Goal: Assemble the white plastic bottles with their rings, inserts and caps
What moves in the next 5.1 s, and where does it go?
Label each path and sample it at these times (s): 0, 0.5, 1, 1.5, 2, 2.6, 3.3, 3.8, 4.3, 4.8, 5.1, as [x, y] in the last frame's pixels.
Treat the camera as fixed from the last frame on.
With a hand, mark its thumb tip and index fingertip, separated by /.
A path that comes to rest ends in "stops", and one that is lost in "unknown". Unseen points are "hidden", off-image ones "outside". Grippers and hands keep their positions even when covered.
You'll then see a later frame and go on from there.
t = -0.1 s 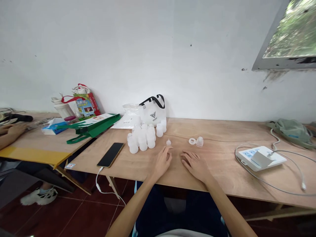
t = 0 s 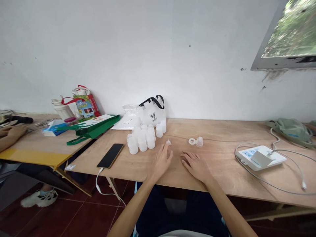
white plastic bottle: [159, 130] [163, 130] [167, 130] [170, 129] [187, 153] [188, 157] stops
white plastic bottle: [163, 126] [166, 125] [167, 124] [169, 123] [189, 145] stops
white screw ring: [193, 140] [193, 140] [193, 140] [193, 140] [193, 140] [193, 140] [185, 137] [181, 135] [177, 147] [175, 162] [177, 160]
left hand: [171, 151]/[171, 146] [167, 129]/[166, 122] [166, 128]/[164, 122] [170, 127]/[168, 126] [188, 155]/[188, 150] [192, 143]/[190, 141] unknown
right hand: [183, 160]/[180, 157] [183, 160]/[180, 157] [183, 160]/[180, 157] [183, 160]/[180, 157] [203, 147]/[202, 144] [203, 147]/[201, 145] [206, 147]/[205, 143] [200, 151]/[200, 143] [198, 144]/[199, 138] [197, 147]/[196, 143] [197, 150]/[199, 145]

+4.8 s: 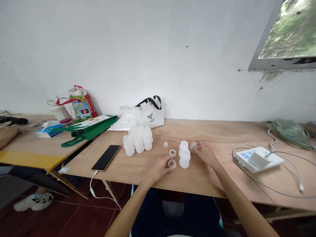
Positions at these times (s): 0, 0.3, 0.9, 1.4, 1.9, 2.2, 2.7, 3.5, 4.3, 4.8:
clear dome cap: [195, 146] [195, 148] [196, 159] stops
clear nipple insert: [166, 144] [166, 144] [165, 142] [164, 149] [164, 150] [164, 152] [164, 162] stops
left hand: [172, 168]/[173, 161] [168, 166]/[169, 160] [167, 144]/[167, 143] [164, 150]/[165, 149] [164, 151]/[165, 151] [166, 152]/[166, 152] [166, 166]/[164, 161] [156, 158]/[160, 157] [158, 154]/[161, 151] [158, 155]/[161, 151]
right hand: [194, 148]/[194, 144] [194, 151]/[196, 146] [199, 161]/[200, 153] [200, 161]/[200, 153] [200, 162]/[200, 154] [200, 162]/[200, 154] [199, 163]/[199, 155] [205, 160]/[202, 155] [200, 158]/[196, 153] [200, 158]/[196, 154]

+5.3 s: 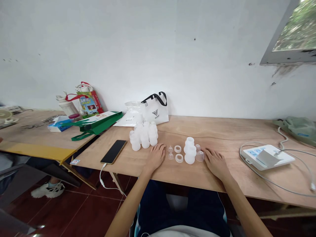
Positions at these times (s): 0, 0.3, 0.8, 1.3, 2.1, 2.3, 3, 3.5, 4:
white screw ring: [179, 158] [179, 158] [179, 158] [176, 162] [175, 155] [174, 154] [172, 155] [173, 154] [174, 156]
left hand: [163, 150]/[166, 147] [163, 151]/[166, 147] [170, 158]/[174, 159] [170, 151]/[172, 151] [172, 152]/[175, 150] [171, 151]/[174, 149] [170, 154]/[174, 149] [173, 153]/[171, 159] [174, 155]/[171, 158]
right hand: [205, 155]/[202, 151] [205, 155]/[201, 150] [214, 148]/[213, 142] [177, 167]/[177, 164] [179, 155]/[176, 151] [179, 155]/[175, 150] [175, 157]/[175, 154] stops

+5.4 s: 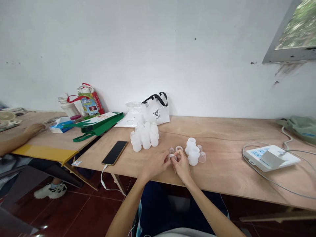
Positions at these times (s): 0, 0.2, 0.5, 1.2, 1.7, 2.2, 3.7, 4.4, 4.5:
white plastic bottle: [194, 156] [194, 156] [194, 156] [194, 156] [194, 156] [194, 156] hidden [187, 159] [186, 161]
white screw ring: [173, 157] [174, 158] [172, 154] [176, 155] [178, 151] [172, 145] [174, 155] stops
clear nipple insert: [173, 159] [174, 159] [171, 154] [175, 155] [176, 151] [170, 145] [170, 152] stops
left hand: [170, 158]/[167, 163] [171, 160]/[169, 163] [170, 153]/[168, 159] [177, 153]/[174, 159] [178, 154]/[176, 149] [175, 150]/[172, 142] [175, 164]/[177, 151] [172, 156]/[171, 143] [173, 155]/[172, 145]

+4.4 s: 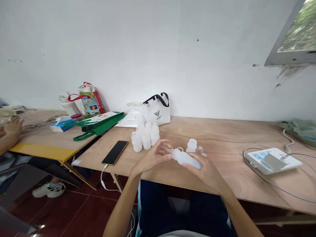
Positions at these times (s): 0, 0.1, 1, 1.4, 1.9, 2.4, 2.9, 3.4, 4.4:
white plastic bottle: [188, 161] [187, 162] [186, 163] [187, 163] [188, 162] [189, 160] [208, 158] [195, 158] [185, 156]
white screw ring: [176, 154] [174, 156] [173, 157] [175, 157] [176, 156] [179, 153] [199, 151] [185, 153] [175, 149]
clear dome cap: [204, 155] [204, 155] [204, 155] [204, 155] [204, 155] [204, 155] [186, 153] [174, 152] [172, 147]
clear nipple insert: [171, 151] [170, 153] [169, 155] [170, 155] [171, 154] [174, 150] [195, 149] [180, 152] [171, 147]
left hand: [173, 157]/[172, 144] [174, 156]/[173, 146] [177, 163]/[178, 152] [177, 159]/[177, 153] [179, 161]/[179, 153] [181, 160]/[176, 142] [181, 158]/[180, 153] [177, 154]/[175, 150] [178, 151]/[175, 145]
right hand: [184, 163]/[182, 156] [183, 165]/[182, 157] [182, 165]/[182, 157] [182, 166]/[183, 156] [183, 166]/[183, 156] [185, 164]/[188, 157] [205, 160]/[203, 156] [193, 163]/[190, 155] [181, 161]/[181, 152]

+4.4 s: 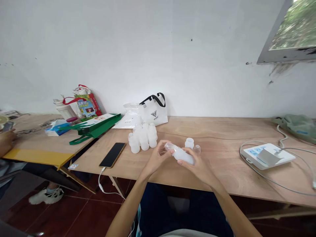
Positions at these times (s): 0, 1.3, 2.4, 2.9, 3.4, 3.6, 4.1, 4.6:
white plastic bottle: [182, 155] [140, 150] stops
clear dome cap: [168, 147] [136, 138] [139, 139] stops
left hand: [175, 151]/[172, 144] [142, 150]/[139, 139] [176, 161]/[176, 160] stops
right hand: [179, 160]/[179, 152] [177, 164]/[175, 161] [182, 162]/[180, 162] [183, 162]/[181, 161] stops

